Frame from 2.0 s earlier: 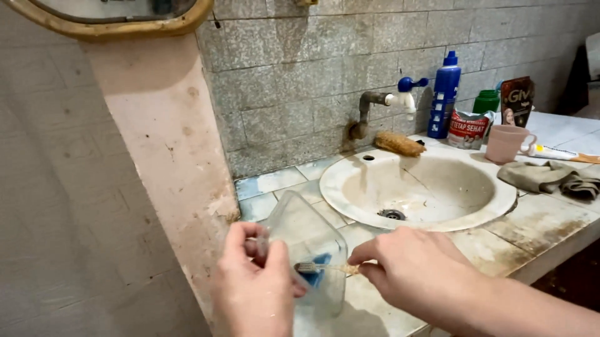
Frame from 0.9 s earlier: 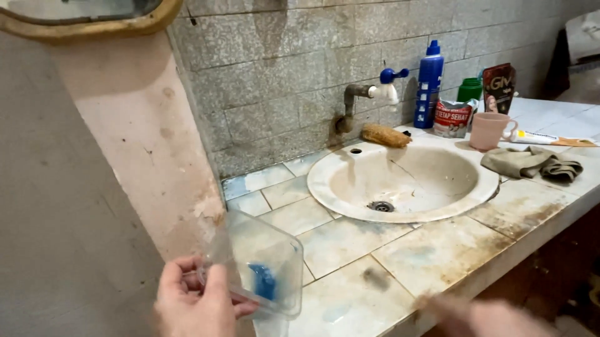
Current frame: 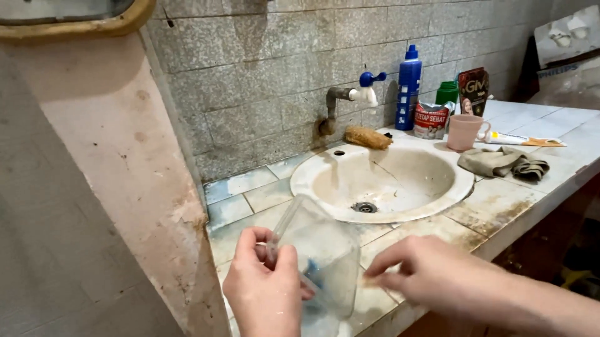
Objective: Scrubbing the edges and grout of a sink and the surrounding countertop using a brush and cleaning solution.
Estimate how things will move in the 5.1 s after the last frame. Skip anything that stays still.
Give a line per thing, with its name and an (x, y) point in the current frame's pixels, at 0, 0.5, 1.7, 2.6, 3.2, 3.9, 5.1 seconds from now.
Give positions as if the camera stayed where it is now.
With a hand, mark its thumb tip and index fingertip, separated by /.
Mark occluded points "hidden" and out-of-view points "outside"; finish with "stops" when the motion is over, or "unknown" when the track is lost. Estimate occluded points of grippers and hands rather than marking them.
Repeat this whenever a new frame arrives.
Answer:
clear plastic container: (315, 257) (291, 260) (209, 306) (198, 310) (205, 316) (221, 294) (269, 249)
toothbrush: (343, 278) (389, 263) (407, 272) (332, 301) (338, 271) (353, 273) (347, 241)
left hand: (290, 241)/(279, 238) (255, 260)/(247, 260) (159, 328)/(139, 333) (159, 328)/(145, 325) (162, 329)/(148, 325) (187, 296)/(177, 300) (244, 249)/(234, 251)
right hand: (374, 286)/(371, 281) (419, 268)/(412, 263) (450, 297)/(433, 281) (376, 312)/(358, 302) (362, 278)/(353, 270) (379, 277)/(371, 268) (372, 248)/(358, 235)

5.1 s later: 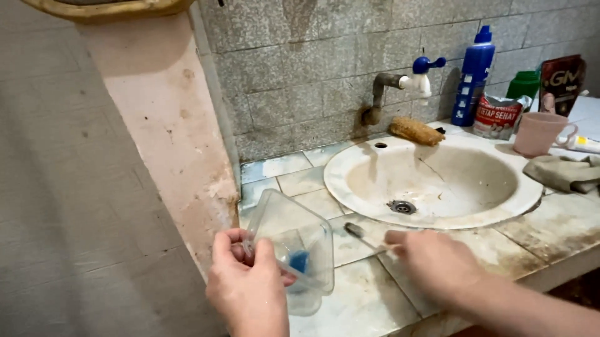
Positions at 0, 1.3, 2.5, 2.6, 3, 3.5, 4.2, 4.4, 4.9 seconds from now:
clear plastic container: (291, 242) (240, 235) (158, 334) (156, 332) (183, 305) (194, 295) (187, 297) (188, 289) (179, 307)
toothbrush: (377, 243) (369, 248) (348, 244) (335, 247) (319, 254) (281, 253) (286, 273) (290, 281) outside
left hand: (266, 238)/(256, 239) (208, 239)/(195, 235) outside outside (151, 307)/(140, 310) (163, 304)/(153, 301) (158, 303)/(147, 303) (151, 300)/(143, 301) (137, 326)/(122, 323)
right hand: (403, 255)/(390, 239) (392, 266)/(381, 257) (366, 253)/(359, 242) (357, 261)/(346, 251) (340, 269)/(331, 258) (299, 260)/(292, 251) (308, 277)/(298, 269) (317, 293)/(306, 281) outside

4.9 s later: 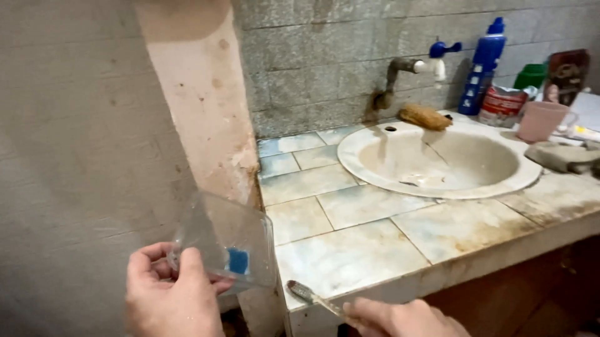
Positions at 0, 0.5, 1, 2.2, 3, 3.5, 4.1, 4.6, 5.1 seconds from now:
clear plastic container: (226, 241) (282, 228) (462, 220) (499, 200) (498, 194) (519, 189) (508, 193) (466, 201) (442, 222)
toothbrush: (328, 305) (421, 270) (479, 257) (539, 230) (546, 239) (559, 233) (534, 242) (550, 246) (534, 235)
left hand: (193, 251)/(180, 248) (244, 229)/(230, 225) (442, 207)/(427, 203) (473, 194)/(460, 196) (478, 186)/(466, 189) (497, 184)/(485, 186) (487, 190)/(474, 193) (447, 208)/(435, 208) (422, 233)/(406, 235)
right hand: (376, 329)/(359, 312) (437, 291)/(427, 277) (522, 257)/(501, 253) (584, 246)/(558, 237) (591, 259)/(571, 244) outside/(577, 240) (523, 297)/(509, 278) (596, 250)/(569, 242) (557, 218)/(549, 221)

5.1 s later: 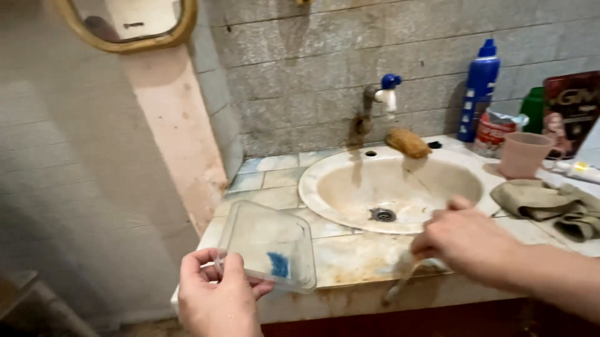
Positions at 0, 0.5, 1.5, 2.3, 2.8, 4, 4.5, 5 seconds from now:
clear plastic container: (268, 246) (248, 252) (270, 217) (276, 210) (262, 214) (279, 216) (217, 232) (205, 241)
toothbrush: (407, 274) (393, 233) (457, 259) (428, 234) (392, 229) (312, 229) (367, 280) (329, 286)
left hand: (233, 253)/(222, 252) (211, 254)/(202, 253) (248, 217)/(240, 220) (254, 211)/(245, 212) (241, 215)/(232, 216) (254, 218)/(247, 215) (192, 238)/(184, 236) (177, 246)/(169, 246)
right hand: (429, 260)/(430, 262) (424, 228)/(427, 228) (488, 277)/(481, 268) (437, 256)/(425, 253) (397, 246)/(384, 243) (337, 236)/(339, 237) (395, 304)/(390, 289) (368, 313)/(357, 289)

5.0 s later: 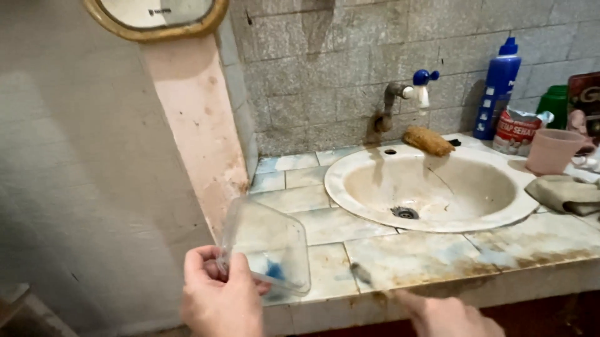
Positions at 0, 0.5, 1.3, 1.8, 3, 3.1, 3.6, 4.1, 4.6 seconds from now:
clear plastic container: (265, 246) (236, 242) (252, 239) (256, 234) (293, 229) (303, 228) (329, 237) (358, 244) (450, 242)
toothbrush: (381, 290) (348, 284) (363, 287) (354, 261) (427, 271) (419, 270) (407, 291) (445, 294) (494, 246)
left hand: (236, 253)/(225, 253) (209, 256)/(198, 255) (231, 248)/(220, 245) (233, 246)/(222, 242) (272, 240)/(261, 234) (281, 240)/(269, 235) (305, 246)/(294, 245) (333, 258)/(317, 258) (422, 247)/(408, 247)
right hand: (431, 317)/(411, 291) (392, 304)/(374, 285) (386, 294)/(394, 304) (372, 273)/(380, 282) (449, 290)/(453, 298) (442, 283)/(452, 297) (438, 305)/(446, 319) (485, 308)/(487, 321) (539, 259)/(529, 266)

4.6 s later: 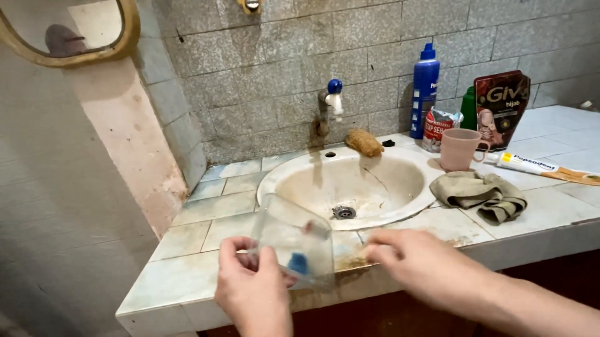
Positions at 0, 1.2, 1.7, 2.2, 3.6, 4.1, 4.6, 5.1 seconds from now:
clear plastic container: (292, 240) (289, 243) (277, 236) (272, 234) (311, 225) (316, 227) (323, 224) (335, 222)
toothbrush: (343, 242) (388, 262) (393, 262) (426, 252) (405, 256) (415, 271) (442, 267) (500, 259)
left hand: (265, 245)/(254, 246) (260, 252)/(249, 250) (252, 250)/(240, 248) (248, 247)/(236, 246) (293, 227)/(282, 226) (294, 230)/(282, 232) (302, 229)/(291, 231) (315, 230)/(304, 227)
right hand: (371, 251)/(374, 258) (415, 263)/(419, 262) (416, 251)/(421, 252) (440, 246)/(453, 254) (433, 261)/(437, 264) (446, 288)/(450, 285) (466, 288)/(468, 288) (515, 285)/(519, 284)

